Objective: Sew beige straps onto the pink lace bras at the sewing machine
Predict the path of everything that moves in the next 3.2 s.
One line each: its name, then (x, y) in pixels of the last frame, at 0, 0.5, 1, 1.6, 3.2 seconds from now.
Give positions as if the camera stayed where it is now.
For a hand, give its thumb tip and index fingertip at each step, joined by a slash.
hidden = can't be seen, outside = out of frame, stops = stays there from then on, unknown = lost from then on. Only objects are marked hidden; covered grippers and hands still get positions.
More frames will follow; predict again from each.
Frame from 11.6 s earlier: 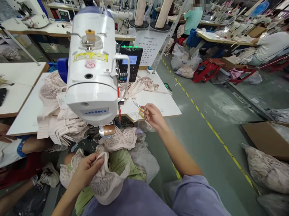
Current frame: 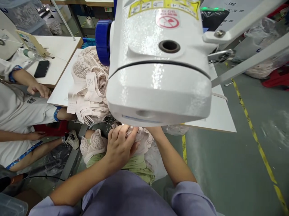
pink lace bra: (138, 138) (139, 139) (136, 140) (130, 141) (73, 182)
left hand: (136, 141)/(137, 128) (136, 139)/(137, 127) (125, 130)/(123, 121) (128, 132)/(121, 126) (13, 149)/(24, 147)

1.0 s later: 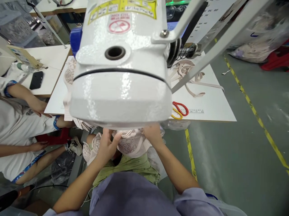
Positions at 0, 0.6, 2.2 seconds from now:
pink lace bra: (132, 142) (126, 143) (72, 192)
left hand: (120, 133)/(119, 124) (124, 134)/(116, 129) (10, 164)/(22, 162)
right hand: (140, 118)/(139, 115) (132, 130)/(136, 126) unknown

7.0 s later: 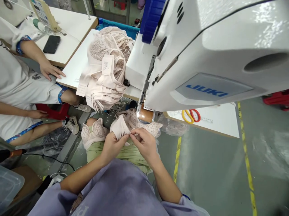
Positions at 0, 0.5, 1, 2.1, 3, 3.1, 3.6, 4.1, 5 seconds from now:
pink lace bra: (122, 128) (125, 128) (128, 128) (135, 131) (135, 128) (134, 128) (140, 132) (132, 115) (135, 115)
beige strap: (131, 134) (133, 137) (137, 137) (142, 140) (140, 135) (140, 135) hidden hidden hidden
left hand: (129, 134)/(129, 135) (131, 136)/(130, 138) (133, 137)/(131, 138) (139, 139)/(133, 143) (141, 134)/(137, 137) (142, 133)/(138, 136) (123, 132)/(130, 120) (134, 132)/(142, 121) (139, 129)/(150, 116)
right hand: (132, 135)/(131, 135) (135, 137)/(134, 140) (137, 138)/(137, 141) (143, 141)/(146, 140) (141, 137)/(138, 137) (141, 136)/(138, 136) (153, 136)/(149, 134) (155, 117)/(161, 121) (153, 115)/(149, 114)

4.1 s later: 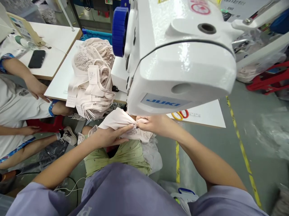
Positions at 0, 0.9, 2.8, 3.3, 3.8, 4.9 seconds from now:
pink lace bra: (121, 122) (124, 123) (121, 119) (120, 120) (120, 120) (122, 136)
left hand: (125, 139)/(131, 127) (130, 135)/(138, 121) (133, 131)/(132, 119) (134, 131)/(134, 118) (133, 132)/(130, 116) (125, 144)/(123, 155)
right hand: (142, 122)/(147, 126) (140, 120)/(137, 120) unknown

